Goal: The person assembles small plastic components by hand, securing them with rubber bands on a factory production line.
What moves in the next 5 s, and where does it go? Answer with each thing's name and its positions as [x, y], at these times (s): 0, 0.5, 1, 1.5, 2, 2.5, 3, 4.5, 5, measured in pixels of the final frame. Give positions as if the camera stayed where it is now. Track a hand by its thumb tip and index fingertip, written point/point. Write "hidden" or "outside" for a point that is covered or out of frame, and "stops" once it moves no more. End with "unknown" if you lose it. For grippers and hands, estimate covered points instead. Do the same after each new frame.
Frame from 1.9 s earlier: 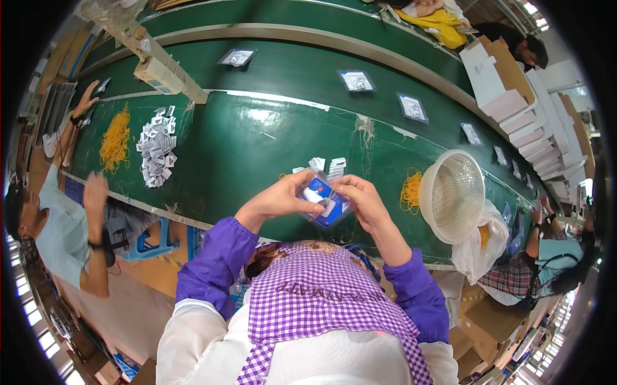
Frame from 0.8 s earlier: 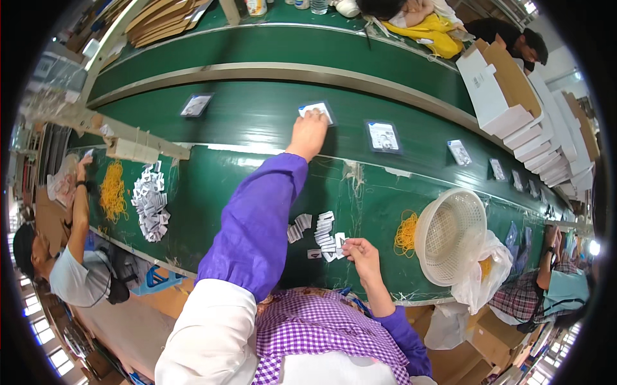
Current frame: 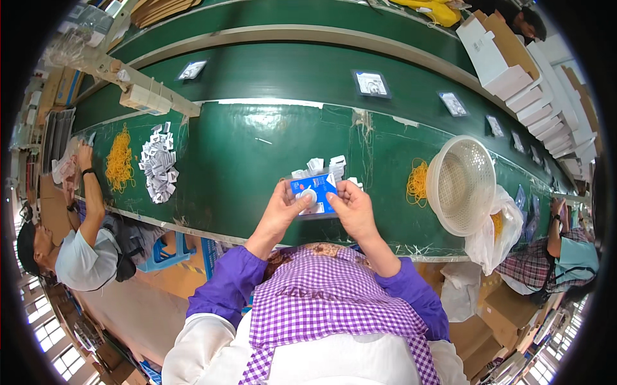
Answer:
blue carded blister pack: [314, 195] [294, 221] [292, 212] [302, 204] [312, 198] [315, 200] [327, 212] [317, 211] [340, 228]
small white folded leaflet: hidden hidden [343, 162] [343, 160] [349, 190] [339, 203] [337, 205] [318, 204] [343, 224]
yellow rubber band: hidden hidden hidden hidden hidden hidden hidden [409, 194] [376, 195]
left hand: [306, 193]/[303, 181] [283, 219]/[285, 208] [277, 208]/[286, 199] [284, 199]/[293, 189] [297, 195]/[299, 181] [305, 195]/[307, 182] [319, 206]/[320, 195] [302, 202]/[300, 192] [329, 223]/[328, 202]
right hand: [330, 195]/[331, 192] [319, 208]/[316, 208] [352, 163]/[349, 156] [353, 164]/[353, 162] [357, 188]/[356, 189] [348, 206]/[347, 206] [346, 213]/[345, 195] [402, 199]/[407, 194] [394, 194]/[392, 195]

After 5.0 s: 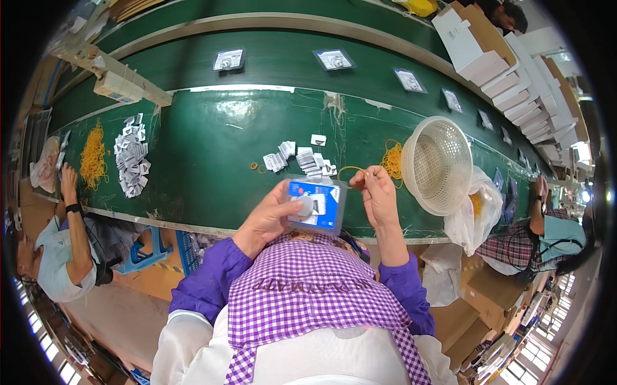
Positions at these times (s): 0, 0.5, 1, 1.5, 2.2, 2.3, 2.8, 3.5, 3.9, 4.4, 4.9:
blue carded blister pack: [315, 205] [321, 208] [291, 171] [295, 175] [287, 185] [268, 189] hidden hidden hidden hidden hidden
blue carded blister pack: [334, 60] [334, 60] [334, 60] [334, 60] [334, 60] [334, 60] [334, 60] [285, 54] [290, 134] [269, 193] [254, 181]
small white folded leaflet: [318, 204] [324, 205] [292, 167] [303, 174] [276, 183] [255, 185] hidden hidden hidden hidden hidden
yellow rubber band: [350, 174] [337, 188] [322, 202] [307, 168] [295, 182] [277, 182] hidden hidden hidden hidden hidden
left hand: [303, 203]/[301, 183] [306, 205]/[317, 184] [267, 172]/[281, 158] [292, 162]/[289, 156] [282, 202]/[287, 171] [266, 199]/[270, 171] [204, 228]/[201, 205] [272, 84]/[277, 83] [279, 151]/[279, 143] [254, 194]/[264, 186] [248, 185]/[258, 174]
right hand: [368, 173]/[367, 174] [339, 180]/[337, 182] [339, 210]/[326, 205] [299, 210]/[301, 152] [304, 168]/[296, 170] [304, 165]/[297, 163] [317, 172]/[312, 171] [327, 157]/[322, 154] [311, 157]/[309, 160] [309, 178]/[296, 191] [319, 150]/[322, 148]

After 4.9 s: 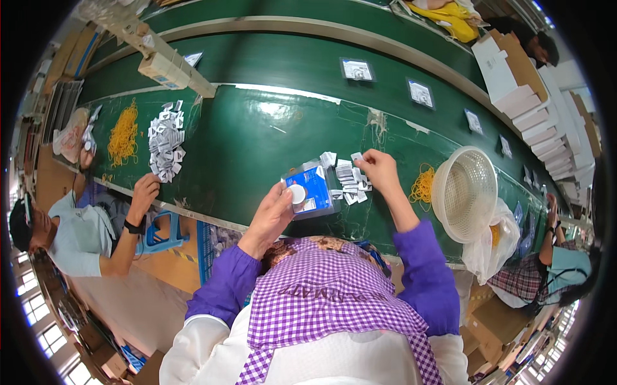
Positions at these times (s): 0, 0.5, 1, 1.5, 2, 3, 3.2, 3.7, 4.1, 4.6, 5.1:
blue carded blister pack: [308, 191] [326, 191] [334, 198] [340, 203] [338, 206] [335, 167] [342, 184] [344, 155] [320, 193] hidden hidden
blue carded blister pack: [420, 92] [420, 92] [420, 92] [420, 92] [420, 92] [420, 92] [420, 92] [420, 92] [420, 92] [420, 92] [307, 57]
small white folded leaflet: [357, 157] [341, 187] [341, 197] [346, 198] [342, 203] [338, 163] [347, 180] [354, 152] [311, 189] hidden hidden
yellow rubber band: hidden hidden hidden hidden [416, 196] [355, 216] [373, 211] [358, 181] [331, 191] hidden hidden
left hand: [288, 190]/[297, 180] [309, 187]/[312, 175] [321, 193]/[321, 187] [330, 195]/[327, 182] [328, 201]/[327, 189] [317, 163]/[320, 154] [335, 182]/[333, 168] [323, 150]/[317, 129] [317, 209]/[320, 183] [226, 251]/[222, 229] [307, 70]/[313, 63]
right hand: [357, 165]/[360, 163] [348, 191]/[353, 184] [344, 198]/[343, 188] [361, 194]/[353, 187] [408, 202]/[412, 200] [380, 238]/[363, 219] [398, 200]/[392, 158] [398, 186]/[362, 155] [344, 167]/[336, 174] [350, 158]/[348, 157] [365, 181]/[362, 179]

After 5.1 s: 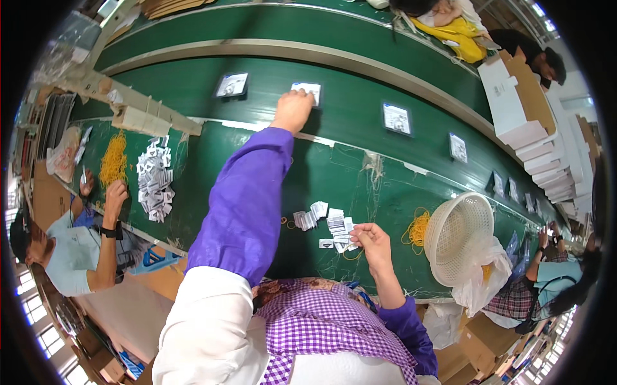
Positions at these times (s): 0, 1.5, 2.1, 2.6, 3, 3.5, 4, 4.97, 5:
blue carded blister pack: [306, 94] [304, 271] [311, 269] [315, 270] [320, 270] [330, 274] [326, 271] [310, 270] [313, 274]
small white folded leaflet: hidden [350, 218] [359, 247] [354, 255] [326, 261] [334, 266] [333, 264] [308, 252] [312, 254]
left hand: [305, 105]/[312, 96] [287, 256]/[293, 241] [293, 253]/[300, 236] [299, 256]/[303, 235] [307, 256]/[309, 236] [319, 261]/[321, 243] [313, 256]/[314, 244] [294, 251]/[298, 231] [299, 256]/[304, 233]
right hand: [359, 230]/[357, 227] [352, 220]/[359, 219] [360, 254]/[359, 242] [365, 254]/[366, 252] [350, 263]/[352, 256] [336, 282]/[339, 255] [331, 279]/[341, 257] [351, 258]/[354, 255] [354, 257]/[358, 255]

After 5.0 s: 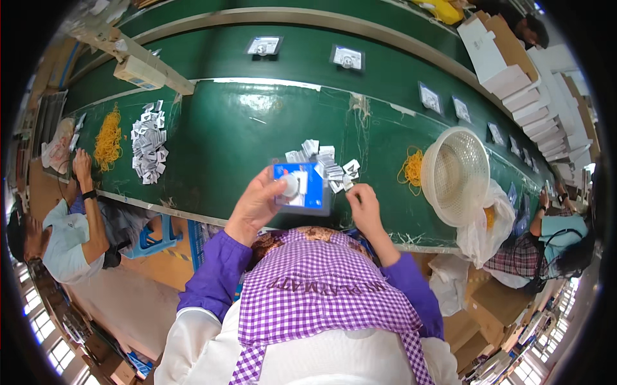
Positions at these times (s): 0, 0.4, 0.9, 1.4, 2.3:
blue carded blister pack: [301, 187] [344, 200] [317, 176] [316, 174] hidden
small white folded leaflet: [301, 183] [344, 195] [321, 174] [305, 177] hidden
yellow rubber band: [348, 193] [345, 187] [338, 173] [327, 175] hidden
left hand: [286, 181]/[291, 164] [323, 188]/[334, 173] [315, 166]/[310, 155] [312, 190]/[317, 159] [215, 241]/[211, 223]
right hand: [348, 198]/[351, 196] [369, 183]/[363, 184] [325, 210]/[331, 149] [375, 156]/[324, 151] [330, 170]/[327, 169]

